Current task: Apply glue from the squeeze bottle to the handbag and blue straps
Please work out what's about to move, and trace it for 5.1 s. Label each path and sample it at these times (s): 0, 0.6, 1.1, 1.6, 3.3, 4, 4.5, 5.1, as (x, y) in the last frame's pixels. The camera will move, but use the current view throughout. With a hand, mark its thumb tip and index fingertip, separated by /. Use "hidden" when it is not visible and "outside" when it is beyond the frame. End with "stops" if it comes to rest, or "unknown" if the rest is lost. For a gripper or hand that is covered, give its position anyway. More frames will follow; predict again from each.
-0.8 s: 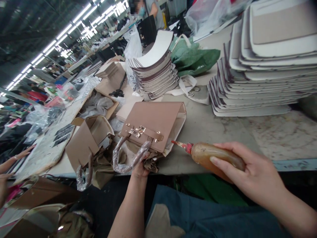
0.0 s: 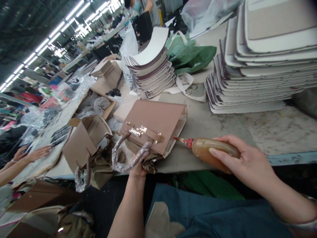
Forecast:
tan handbag with wrapped handles: (153, 128) (153, 128) (153, 129) (153, 129) hidden (153, 144) (156, 144) (156, 146)
amber glue squeeze bottle: (212, 151) (213, 144) (215, 142) (214, 138) (205, 156) (211, 168) (206, 172) (211, 163)
right hand: (212, 151)/(213, 144) (214, 142)/(216, 138) (215, 137)/(217, 135) (215, 134)/(218, 132) (207, 154)/(209, 151) (215, 170)/(214, 160) (210, 172)/(208, 163) (213, 168)/(211, 158)

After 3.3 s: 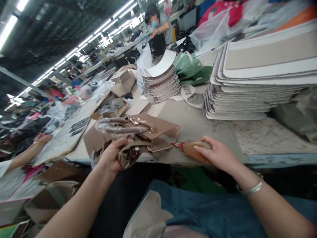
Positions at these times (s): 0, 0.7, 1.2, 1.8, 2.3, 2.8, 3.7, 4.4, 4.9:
tan handbag with wrapped handles: hidden (156, 133) (158, 133) (158, 135) (158, 135) (159, 133) (165, 126) (165, 122) hidden
amber glue squeeze bottle: (195, 149) (198, 158) (195, 161) (199, 154) (194, 159) (198, 153) (199, 148) (203, 144) (204, 141)
right hand: (197, 147)/(199, 147) (200, 158)/(201, 152) (197, 160)/(197, 155) (200, 157)/(199, 151) (197, 159)/(196, 153) (200, 153)/(200, 148) (201, 147)/(202, 144) (204, 146)/(205, 142) (206, 144)/(206, 138)

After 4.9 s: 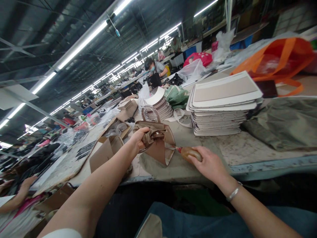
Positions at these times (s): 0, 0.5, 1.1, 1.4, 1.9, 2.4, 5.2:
amber glue squeeze bottle: (190, 154) (190, 141) (190, 140) (191, 142) (192, 141) (192, 143) (192, 150)
right hand: (191, 157)/(192, 151) (191, 145)/(192, 137) (191, 143)/(192, 135) (193, 145)/(193, 139) (193, 144)/(194, 137) (193, 144)/(194, 138) (193, 150)/(193, 143)

